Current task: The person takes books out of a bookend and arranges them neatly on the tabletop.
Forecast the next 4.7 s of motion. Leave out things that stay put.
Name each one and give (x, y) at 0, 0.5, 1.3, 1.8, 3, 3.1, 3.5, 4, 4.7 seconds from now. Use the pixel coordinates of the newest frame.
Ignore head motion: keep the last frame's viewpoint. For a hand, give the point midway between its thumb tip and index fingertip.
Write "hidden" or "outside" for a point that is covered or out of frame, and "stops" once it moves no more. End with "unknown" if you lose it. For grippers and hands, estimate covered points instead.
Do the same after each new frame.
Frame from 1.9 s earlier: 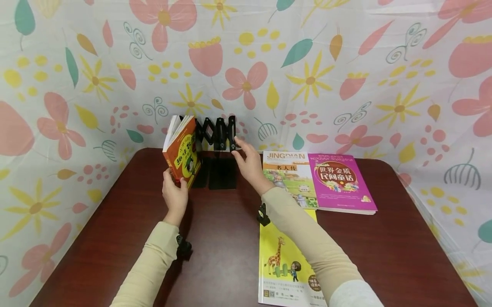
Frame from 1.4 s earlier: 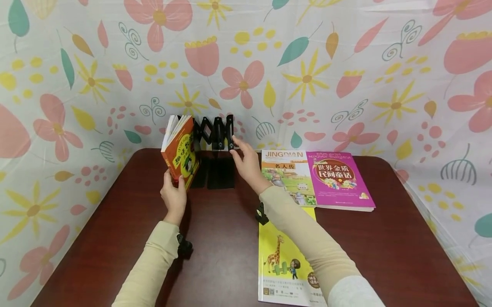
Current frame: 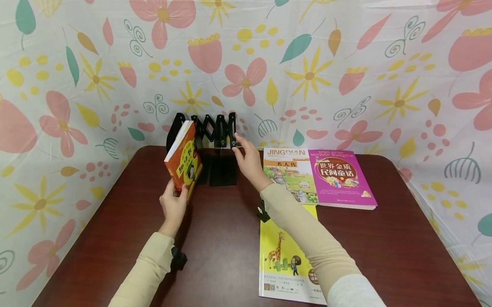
orange math storybook: (184, 159) (183, 167) (180, 178) (180, 181) (189, 180) (191, 180) (206, 184) (215, 188) (231, 193)
left hand: (191, 180) (188, 186) (184, 198) (182, 202) (187, 199) (189, 198) (201, 201) (208, 204) (222, 204)

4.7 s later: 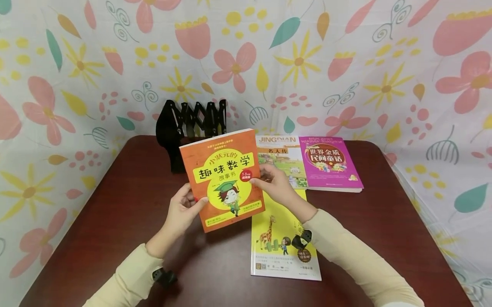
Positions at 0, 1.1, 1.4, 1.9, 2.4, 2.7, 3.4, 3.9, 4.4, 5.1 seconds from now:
orange math storybook: (223, 180) (257, 189) (265, 191) (281, 192) (295, 195) (305, 198) (319, 206) (324, 213) (334, 216) (348, 223)
left hand: (214, 191) (242, 193) (249, 193) (265, 192) (279, 194) (289, 196) (304, 207) (304, 212) (312, 216) (324, 220)
right hand: (258, 175) (291, 190) (300, 191) (316, 196) (330, 199) (340, 202) (355, 211) (358, 216) (367, 217) (382, 224)

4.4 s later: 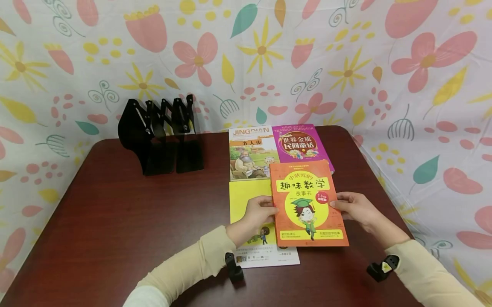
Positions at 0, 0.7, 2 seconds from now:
orange math storybook: (307, 202) (321, 207) (320, 213)
left hand: (286, 204) (298, 206) (297, 207)
right hand: (337, 199) (352, 205) (353, 211)

